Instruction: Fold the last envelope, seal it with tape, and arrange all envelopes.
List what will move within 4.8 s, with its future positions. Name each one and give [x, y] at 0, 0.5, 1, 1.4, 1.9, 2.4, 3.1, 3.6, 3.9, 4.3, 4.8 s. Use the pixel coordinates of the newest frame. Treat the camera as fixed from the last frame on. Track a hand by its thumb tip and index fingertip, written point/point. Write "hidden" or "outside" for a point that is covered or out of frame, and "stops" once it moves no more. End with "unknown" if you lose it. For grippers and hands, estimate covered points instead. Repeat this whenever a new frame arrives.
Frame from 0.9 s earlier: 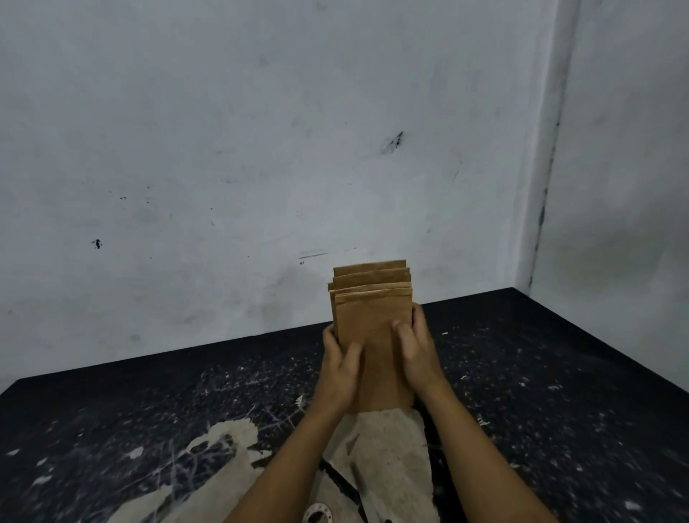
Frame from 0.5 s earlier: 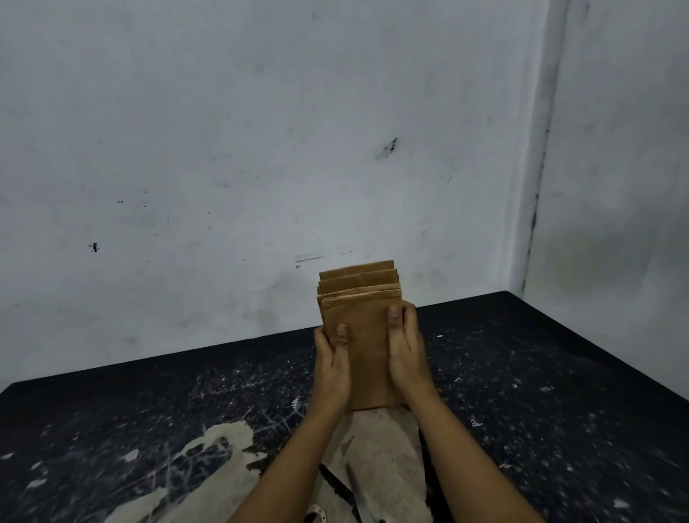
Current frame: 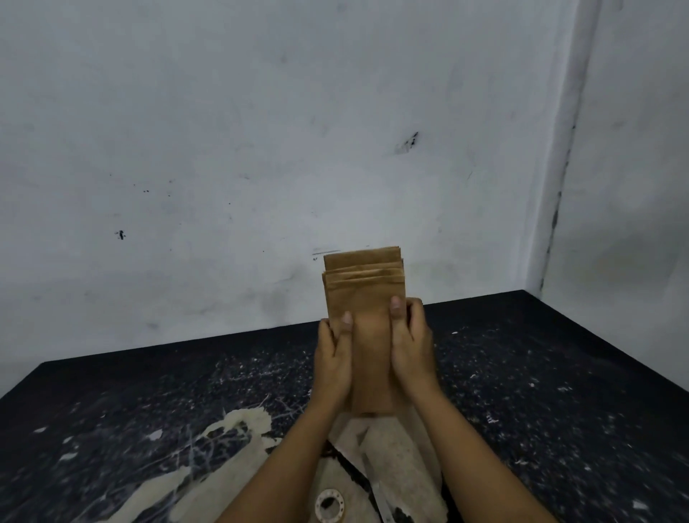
stack of brown envelopes: [368, 330] [264, 324] [243, 347] [215, 379] [201, 405] [193, 407] stops
small tape roll: [329, 505] [329, 505] [329, 505] [329, 505] [329, 505] [329, 505] [330, 498] [324, 503] [304, 467] [298, 394] [298, 387]
green and black scissors: [376, 496] [376, 496] [376, 496] [376, 496] [376, 496] [376, 496] [376, 496] outside [369, 479] [341, 391] [342, 385]
left hand: [347, 314]/[352, 318] [239, 305]/[242, 303] [220, 335]/[228, 343] [197, 348]/[199, 365] [186, 379]/[160, 381] [250, 376]/[230, 371] [341, 522]/[332, 480] [336, 520]/[331, 490] [315, 478]/[310, 457] [307, 400]/[300, 391] [308, 394]/[296, 379]
right hand: [397, 300]/[389, 308] [296, 293]/[290, 297] [276, 322]/[272, 314] [246, 353]/[245, 355] [232, 376]/[235, 380] [284, 377]/[293, 400] [352, 496]/[364, 492] outside/[378, 518] [347, 514]/[366, 468] [321, 404]/[346, 382] [313, 392]/[346, 372]

